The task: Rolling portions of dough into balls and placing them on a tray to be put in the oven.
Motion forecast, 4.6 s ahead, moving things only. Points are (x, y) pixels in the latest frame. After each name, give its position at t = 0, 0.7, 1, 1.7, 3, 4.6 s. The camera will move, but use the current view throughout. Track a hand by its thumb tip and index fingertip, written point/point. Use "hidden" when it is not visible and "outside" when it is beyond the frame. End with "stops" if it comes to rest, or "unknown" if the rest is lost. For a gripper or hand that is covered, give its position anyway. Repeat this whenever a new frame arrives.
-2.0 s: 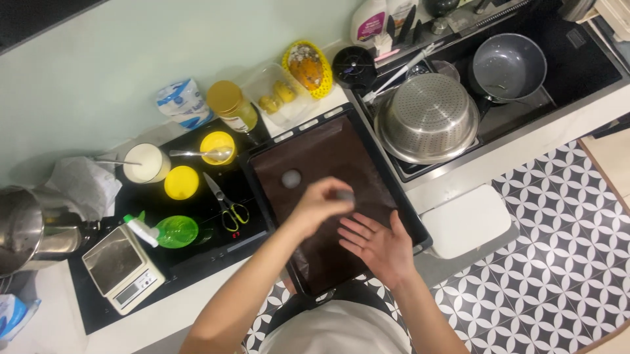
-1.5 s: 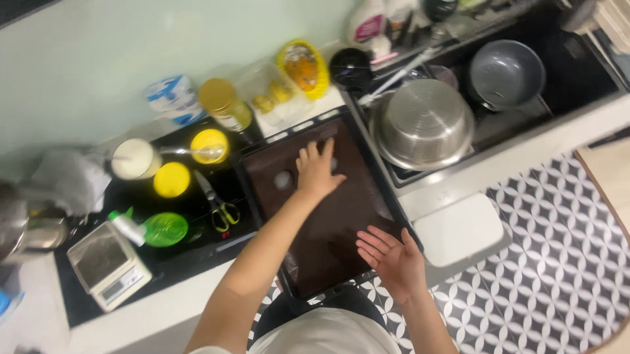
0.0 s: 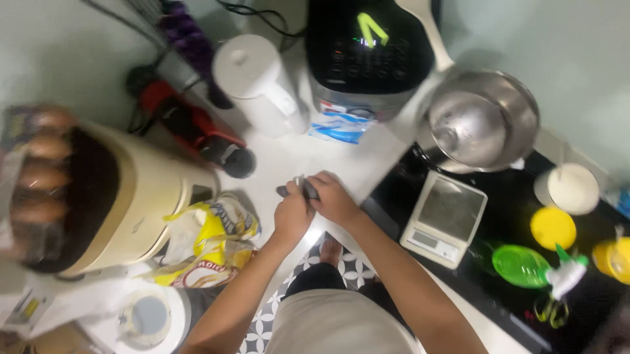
gray dough ball: (309, 189) (366, 207) (443, 214) (443, 214) (443, 214) (437, 207)
gray dough piece: (283, 191) (283, 191) (312, 173) (337, 195) (330, 198) (330, 198)
white dough scraper: (299, 185) (286, 208) (293, 197) (320, 203) (333, 186) (308, 182)
left hand: (309, 202)/(293, 188) (291, 204)/(270, 201) (306, 201)/(295, 189) (323, 212)/(314, 201) (345, 194)/(334, 192) (319, 195)/(303, 177)
right hand: (312, 203)/(309, 180) (365, 209)/(368, 188) (312, 185)/(314, 166) (344, 203)/(346, 196) (374, 212)/(378, 209) (442, 214)/(461, 202)

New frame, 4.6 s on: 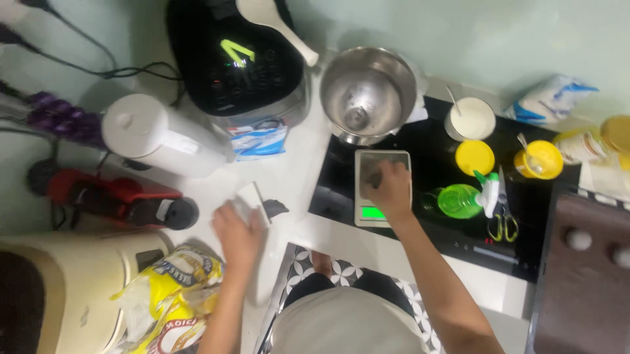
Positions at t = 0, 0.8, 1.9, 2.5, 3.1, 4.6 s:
gray dough ball: (374, 178) hidden hidden hidden hidden outside
left hand: (258, 212)/(236, 202) outside outside outside outside outside

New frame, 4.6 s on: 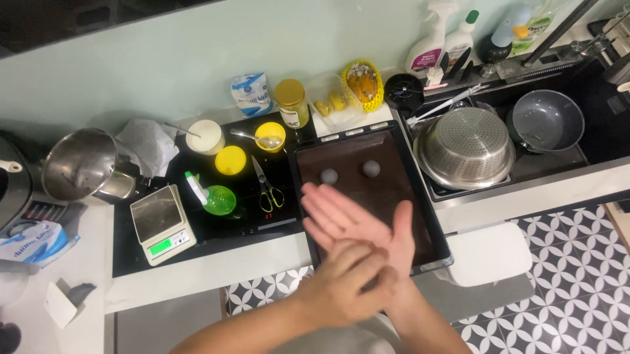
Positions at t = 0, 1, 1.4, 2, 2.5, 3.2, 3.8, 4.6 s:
gray dough ball: (370, 282) (353, 252) (370, 283) (362, 268) (374, 283) (357, 248) stops
left hand: (386, 285)/(386, 274) (376, 272)/(374, 257) (392, 285)/(391, 274) (381, 283)/(382, 268) (391, 285)/(391, 267) (383, 271)/(379, 252) (394, 289)/(392, 271) (390, 288)/(386, 273)
right hand: (410, 205)/(317, 196) (393, 208)/(303, 207) (411, 201)/(312, 197) (411, 208)/(317, 202) (417, 209)/(318, 203) (406, 209)/(312, 206) (392, 209)/(313, 208) (393, 208)/(306, 209)

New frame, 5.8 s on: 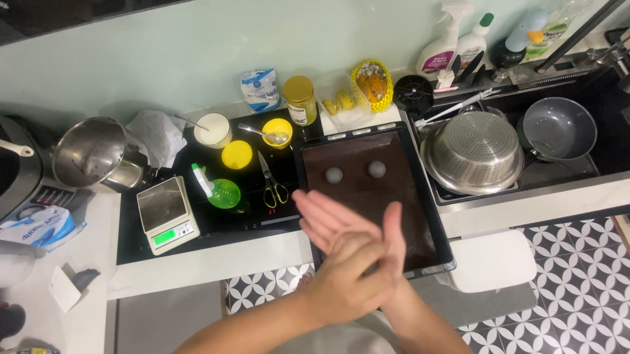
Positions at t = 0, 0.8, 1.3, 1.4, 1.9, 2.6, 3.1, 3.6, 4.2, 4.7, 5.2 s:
gray dough ball: (370, 268) (374, 259) (364, 241) (371, 266) (373, 261) (352, 242) (354, 247) (345, 234) hidden hidden hidden
gray dough piece: (86, 279) (86, 279) (86, 279) (86, 279) (86, 279) (86, 279) (86, 279) (86, 279) (86, 279) (86, 279) (88, 261)
white dough scraper: (64, 289) (64, 289) (64, 289) (64, 289) (64, 289) (64, 289) (64, 289) (64, 289) (64, 289) (65, 287) (76, 274)
left hand: (384, 279)/(382, 260) (385, 273)/(382, 254) (385, 258)/(380, 243) (388, 272)/(385, 260) (384, 271)/(383, 254) (371, 259)/(369, 241) (363, 267)/(354, 220) (352, 244)/(351, 229) (199, 250)/(198, 245) (63, 287)/(48, 302) (77, 280)/(66, 279)
right hand: (404, 200)/(312, 196) (401, 195)/(313, 192) (393, 203)/(313, 195) (407, 199)/(315, 191) (397, 200)/(306, 197) (395, 196)/(311, 192) (390, 199)/(321, 203) (396, 223)/(369, 234) (311, 216)/(303, 223) (81, 283)/(83, 279) (75, 270)/(81, 257)

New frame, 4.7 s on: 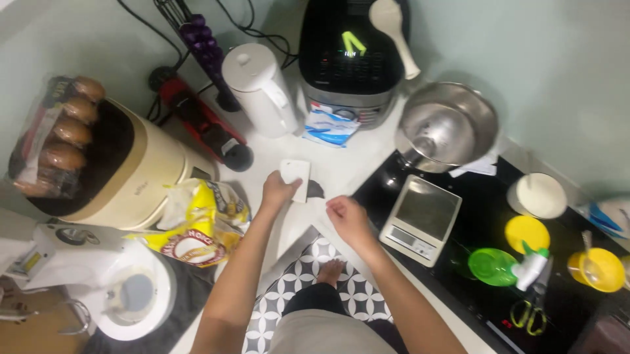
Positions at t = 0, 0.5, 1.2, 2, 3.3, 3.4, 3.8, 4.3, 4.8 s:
gray dough piece: (315, 190) (330, 182) (426, 202) (426, 202) (444, 203) (448, 202) (468, 200) stops
white dough scraper: (295, 179) (317, 185) (345, 187) (356, 200) (401, 208) (427, 208) (432, 195) (437, 205) (396, 194)
left hand: (297, 181)/(275, 175) (318, 193)/(307, 179) (346, 196)/(347, 193) (360, 203)/(359, 196) (401, 213)/(397, 201) (426, 215)/(422, 203) (435, 201)/(427, 192) (421, 214)/(425, 203) (402, 193)/(398, 182)
right hand: (330, 210)/(331, 206) (323, 184)/(334, 178) (461, 222)/(482, 206) (450, 213)/(453, 203) (439, 212)/(443, 202) (441, 212)/(443, 205) (458, 219)/(468, 207) (430, 219)/(438, 216) (446, 228)/(448, 226)

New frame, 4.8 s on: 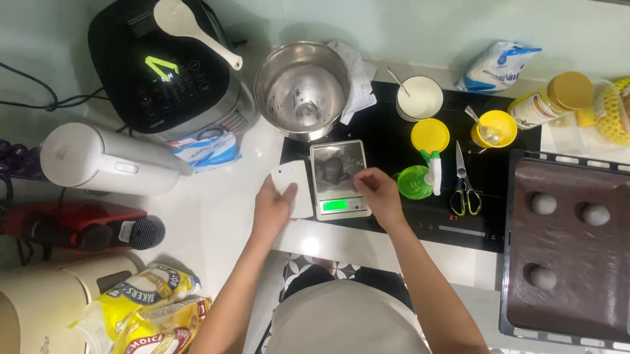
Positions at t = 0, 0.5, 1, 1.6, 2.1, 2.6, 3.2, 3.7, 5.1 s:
gray dough piece: (332, 170) (332, 170) (332, 170) (332, 170) (332, 170) (356, 176) outside outside hidden
white dough scraper: (292, 187) (274, 201) (287, 200) (338, 177) (259, 198) (244, 200) stops
left hand: (295, 184)/(289, 174) (275, 203)/(268, 197) (287, 203)/(280, 198) (337, 188)/(329, 179) (271, 185)/(248, 178) (332, 165)/(326, 160) (549, 296)/(561, 288) outside outside
right hand: (357, 182)/(358, 179) (361, 168)/(359, 165) (354, 178)/(357, 168) (347, 181)/(347, 176) (360, 190)/(359, 191) (514, 316)/(524, 301) outside outside outside

